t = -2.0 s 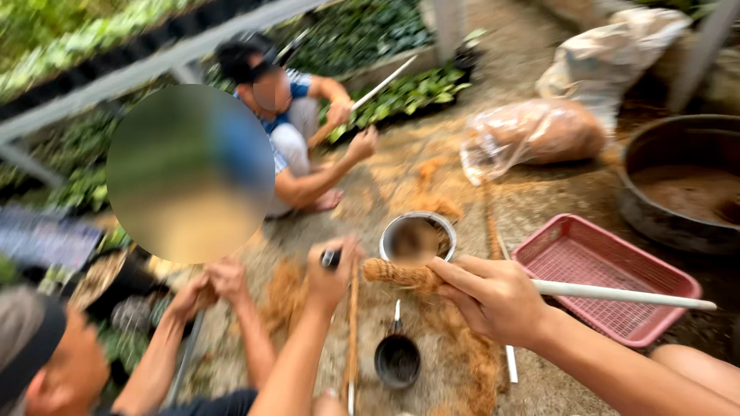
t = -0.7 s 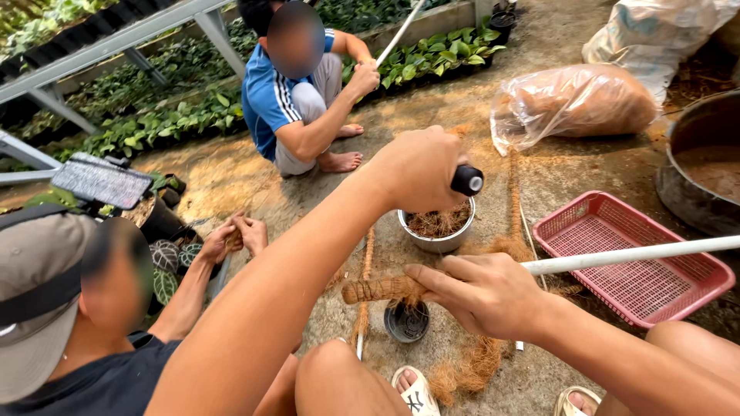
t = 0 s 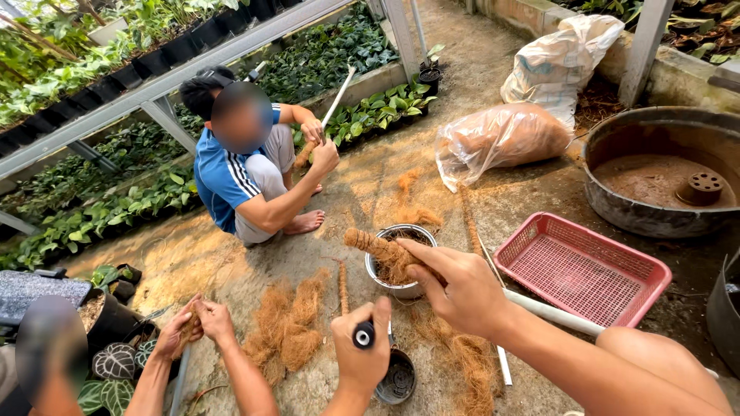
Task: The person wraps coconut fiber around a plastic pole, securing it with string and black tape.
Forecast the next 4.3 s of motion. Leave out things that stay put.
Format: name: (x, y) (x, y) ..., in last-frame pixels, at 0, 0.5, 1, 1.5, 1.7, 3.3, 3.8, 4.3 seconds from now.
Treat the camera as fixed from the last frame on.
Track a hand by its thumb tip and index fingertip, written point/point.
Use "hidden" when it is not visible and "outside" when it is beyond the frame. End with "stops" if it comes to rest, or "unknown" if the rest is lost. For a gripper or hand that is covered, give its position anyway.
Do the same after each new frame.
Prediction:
plastic pole wrapped with coconut fiber: (405, 257) (409, 245) (416, 289) (409, 277) (403, 292) hidden (444, 229) (390, 257)
black thread spool: (364, 335) (410, 371) (327, 288) (341, 404) (352, 365) hidden hidden hidden
left hand: (387, 300)/(379, 331) (417, 339)/(398, 349) (345, 268)/(334, 288) (361, 355)/(336, 385) (356, 345)/(351, 350) unknown
right hand: (411, 271)/(400, 235) (417, 258)/(411, 230) (416, 303)/(396, 276) (412, 288)/(404, 264) (411, 302)/(400, 282) unknown

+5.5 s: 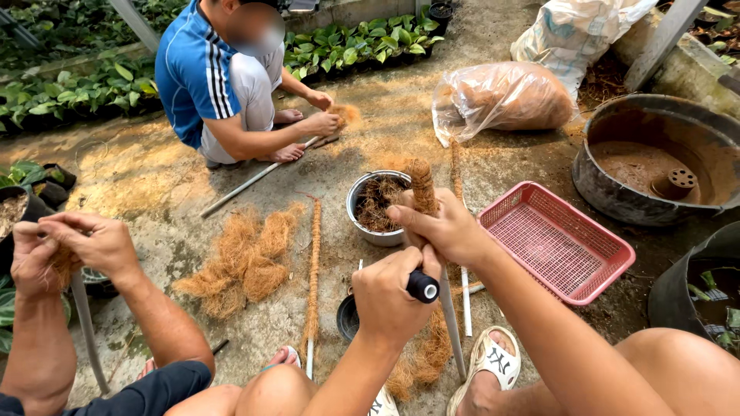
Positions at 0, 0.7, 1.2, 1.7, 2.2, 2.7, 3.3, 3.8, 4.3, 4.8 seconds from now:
plastic pole wrapped with coconut fiber: (427, 210) (431, 225) (396, 238) (362, 336) (420, 247) (429, 229) (411, 246) (383, 258) (381, 264) (379, 268)
black thread spool: (422, 287) (408, 303) (434, 298) (381, 247) (227, 332) (379, 278) (370, 316) (342, 324) (342, 330) (387, 340)
left hand: (431, 248)/(419, 275) (418, 260)/(403, 290) (414, 285)/(408, 279) (376, 279)/(356, 274) (241, 292)/(267, 328) (392, 257)/(385, 250) (379, 273)/(369, 310) (357, 285)/(343, 319) (356, 288)/(343, 325) (393, 300)/(380, 329)
right hand: (391, 214)/(413, 228) (425, 238)/(411, 232) (390, 279)/(391, 249) (354, 354)/(354, 345) (426, 258)/(413, 277) (436, 240)/(422, 254) (407, 260)/(397, 239) (379, 266)/(369, 257) (382, 271)/(367, 263) (382, 274)/(375, 255)

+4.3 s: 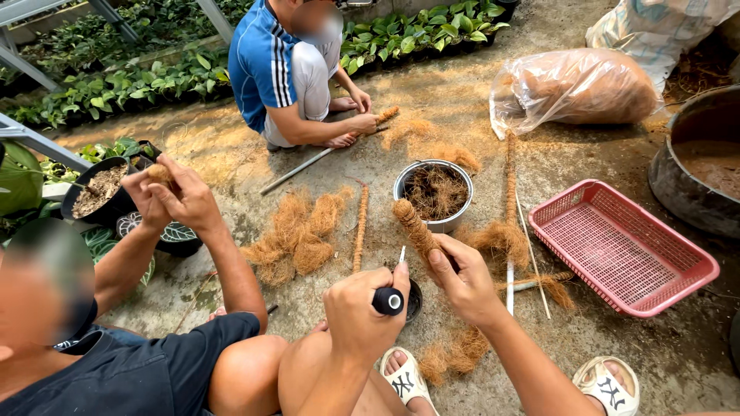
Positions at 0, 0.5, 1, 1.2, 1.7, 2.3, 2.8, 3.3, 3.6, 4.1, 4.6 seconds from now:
plastic pole wrapped with coconut fiber: (429, 247) (427, 252) (419, 253) (418, 254) (448, 235) (426, 275) (431, 284) (431, 249) (452, 228) (511, 174) (484, 147)
black thread spool: (387, 302) (430, 315) (400, 308) (468, 293) (478, 276) (397, 286) (384, 293) (365, 298) (321, 346) hidden hidden
left hand: (403, 264)/(388, 298) (439, 278)/(424, 304) (415, 270)/(405, 304) (461, 262)/(455, 290) (476, 246)/(467, 278) (407, 256)/(407, 288) (400, 256)/(387, 287) (371, 263)/(387, 266) (347, 314)/(358, 309) (241, 202)/(246, 201) (253, 206)/(255, 204)
right hand: (430, 254)/(415, 245) (429, 257)/(424, 239) (427, 267)/(418, 251) (450, 282)/(428, 262) (471, 276)/(457, 265) (418, 275)/(421, 266) (446, 269)/(422, 234) (426, 256)/(414, 238) (447, 235)/(439, 219) (507, 182)/(506, 163) (479, 155)/(484, 136)

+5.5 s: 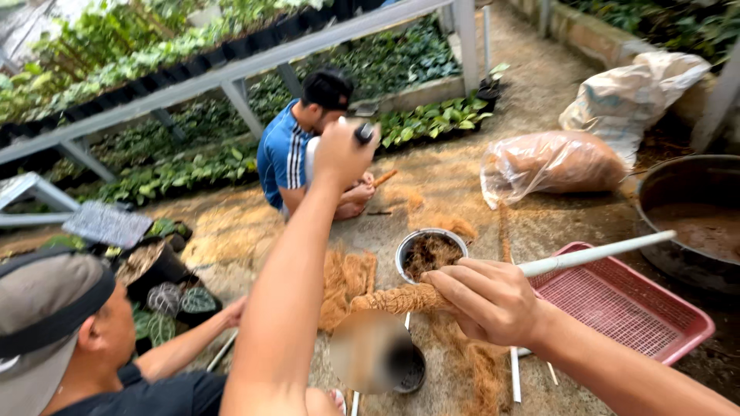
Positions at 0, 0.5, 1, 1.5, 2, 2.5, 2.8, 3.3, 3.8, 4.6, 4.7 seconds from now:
plastic pole wrapped with coconut fiber: (432, 297) (514, 158) (523, 233) (448, 301) (496, 192) (468, 279) (405, 329) (453, 252) (439, 257) (442, 287) (454, 269)
black thread spool: (363, 133) (407, 183) (502, 291) (405, 166) (390, 319) (491, 325) (411, 205) (365, 269) (459, 343) (366, 290) (350, 297)
right hand: (440, 291)/(432, 271) (504, 163)/(499, 165) (458, 237)/(453, 222) (454, 310)/(450, 285) (494, 198)/(492, 213) (424, 286)/(421, 275) (411, 339)/(404, 314) (441, 273)/(438, 264) (440, 272)/(433, 246) (443, 298)/(441, 279) (448, 280)/(446, 266)

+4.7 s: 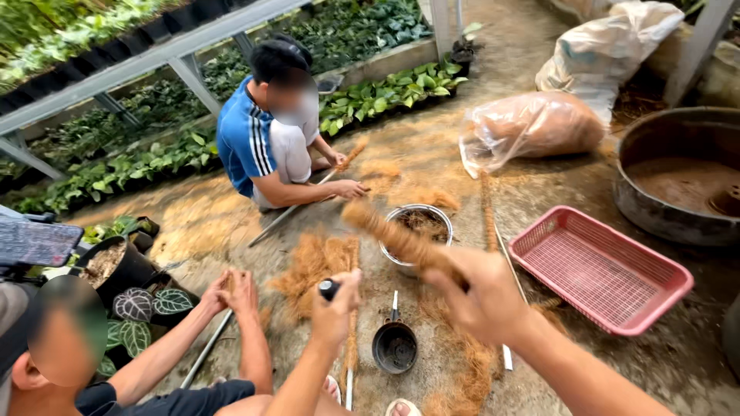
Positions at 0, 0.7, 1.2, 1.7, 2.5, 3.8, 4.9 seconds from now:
plastic pole wrapped with coconut fiber: (435, 260) (452, 233) (428, 300) (434, 246) (450, 247) (445, 262) (426, 272)
black thread spool: (330, 289) (317, 321) (298, 248) (376, 327) (386, 302) (387, 323) (428, 374)
left hand: (355, 279)/(353, 295) (283, 275)/(299, 260) (294, 219)/(312, 235) (411, 289)/(392, 329) (399, 280)/(391, 304) (398, 302)/(389, 322) (411, 344)/(409, 357)
right hand: (429, 273)/(426, 256) (440, 238)/(435, 247) (424, 311)/(434, 311) (431, 261)/(436, 258) (457, 240)/(445, 254) (432, 271)/(436, 261) (425, 294)/(408, 284)

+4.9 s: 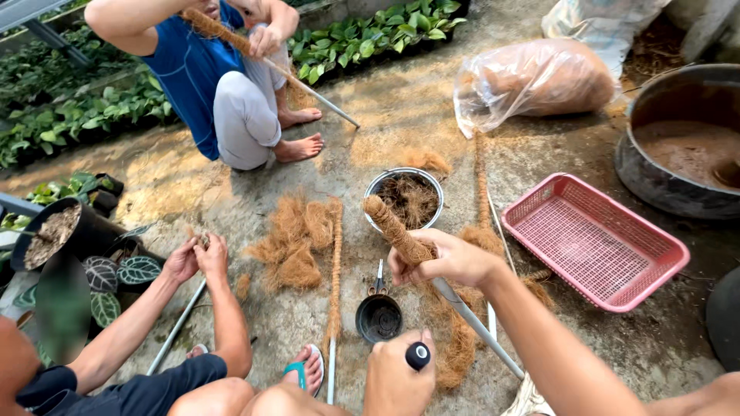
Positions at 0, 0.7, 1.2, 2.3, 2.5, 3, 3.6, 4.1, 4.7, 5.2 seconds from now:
plastic pole wrapped with coconut fiber: (416, 253) (400, 262) (384, 266) (399, 340) (434, 270) (421, 243) (401, 237) (368, 366) (395, 303) (384, 357)
black thread spool: (417, 355) (404, 375) (345, 382) (346, 277) (345, 320) (354, 291) (372, 290) (348, 289) (363, 344) (377, 285)
left hand: (399, 325)/(397, 337) (205, 215)/(213, 213) (245, 278)/(250, 274) (372, 272)/(349, 288) (378, 294)/(360, 319) (376, 272)/(362, 300) (389, 288)/(377, 296) (374, 307)/(347, 311) (385, 325)/(371, 342) (399, 307)/(381, 309)
right hand: (414, 278)/(396, 267) (392, 273)/(393, 279) (382, 280)/(379, 259) (419, 338)/(399, 319) (433, 290)/(427, 254) (417, 256)/(413, 223) (397, 244)/(392, 223) (390, 366)/(369, 345) (397, 315)/(392, 289) (400, 365)/(384, 344)

